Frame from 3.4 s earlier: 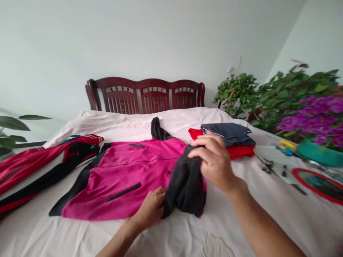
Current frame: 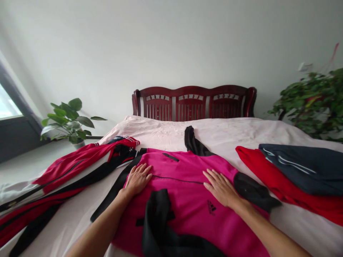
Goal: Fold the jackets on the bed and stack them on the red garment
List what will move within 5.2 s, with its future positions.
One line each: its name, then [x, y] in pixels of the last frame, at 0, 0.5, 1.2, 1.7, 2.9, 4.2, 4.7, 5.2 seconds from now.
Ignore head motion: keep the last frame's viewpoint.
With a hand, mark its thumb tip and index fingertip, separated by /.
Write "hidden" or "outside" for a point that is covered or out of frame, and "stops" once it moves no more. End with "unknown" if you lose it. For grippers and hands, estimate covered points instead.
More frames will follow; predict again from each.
pink and black jacket: [174, 191] [175, 196] [178, 199] [179, 184] [178, 189] [176, 192] [175, 189] [176, 189]
left hand: [150, 174]/[152, 167] [140, 198]/[145, 183] [106, 218]/[112, 210] [131, 172]/[127, 170] unknown
right hand: [206, 184]/[203, 173] [216, 203]/[212, 190] [203, 212]/[199, 217] [225, 181]/[225, 175] [255, 211]/[253, 200] [188, 210]/[186, 211] [189, 194]/[183, 191] [187, 198]/[183, 192]

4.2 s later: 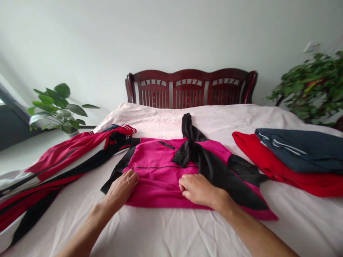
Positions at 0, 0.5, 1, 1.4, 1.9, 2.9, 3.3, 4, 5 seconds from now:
left hand: [138, 178]/[137, 184] [138, 170]/[138, 173] [138, 172]/[137, 171] [145, 176]/[149, 173] [137, 181]/[138, 167] [177, 162]/[171, 152] [163, 148]/[165, 144] [131, 173]/[135, 160] [115, 198]/[113, 196]
right hand: [185, 190]/[183, 191] [186, 177]/[181, 174] [184, 180]/[181, 175] [171, 198]/[163, 183] [180, 208]/[173, 185] [228, 176]/[231, 165] [231, 175]/[228, 167] [225, 180]/[218, 174] [227, 217]/[215, 214]

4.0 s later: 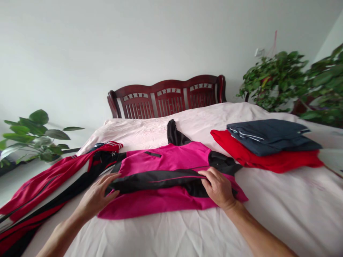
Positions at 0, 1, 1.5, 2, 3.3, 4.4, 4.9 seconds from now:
pink and black jacket: [162, 181] [164, 182] [164, 182] [164, 183] [164, 186] [164, 197] [162, 199]
left hand: [117, 189]/[121, 176] [102, 220]/[100, 218] unknown
right hand: [204, 176]/[198, 172] [210, 211]/[200, 210] [188, 174]/[182, 174] [179, 198]/[175, 196] [212, 187]/[207, 177] [220, 213]/[206, 208] [171, 198]/[162, 191]

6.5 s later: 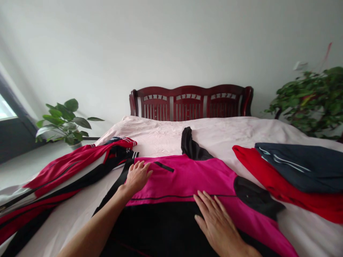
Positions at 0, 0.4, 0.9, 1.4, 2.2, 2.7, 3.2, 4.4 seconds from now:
left hand: [151, 172]/[150, 167] [146, 175]/[144, 174] [145, 177]/[144, 176] [146, 177]/[148, 171] [145, 169]/[142, 164] [144, 161]/[146, 153] [130, 171]/[134, 172] [165, 204]/[171, 198]
right hand: [197, 216]/[193, 197] [185, 173]/[182, 174] [160, 158]/[159, 159] [159, 151]/[158, 151] [185, 163]/[181, 158] [202, 155]/[210, 155] unknown

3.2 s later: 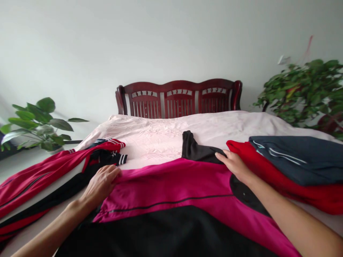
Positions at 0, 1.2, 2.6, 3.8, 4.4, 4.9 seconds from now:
pink and black jacket: [173, 207] [172, 211] [176, 222] [175, 224] [172, 223] [168, 224]
left hand: [115, 178]/[121, 178] [157, 216]/[164, 206] [116, 204]/[117, 201] [99, 172]/[101, 169] [114, 185]/[112, 182] [96, 190]/[104, 180]

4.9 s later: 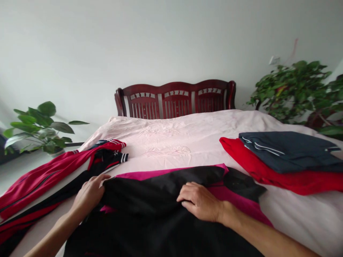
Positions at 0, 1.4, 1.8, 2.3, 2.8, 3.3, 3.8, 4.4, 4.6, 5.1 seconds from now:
left hand: [102, 185]/[109, 177] [168, 188]/[173, 186] [169, 200]/[176, 186] [157, 190]/[162, 183] [116, 177]/[116, 176] [137, 191]/[139, 179] [136, 191]/[137, 178] stops
right hand: [183, 201]/[179, 203] [216, 156]/[214, 162] [207, 162]/[210, 163] [185, 174]/[182, 163] [182, 188]/[181, 172] [184, 186]/[182, 172] [220, 159]/[221, 158] [216, 161]/[213, 159] [214, 162]/[214, 161] [222, 159]/[217, 156]

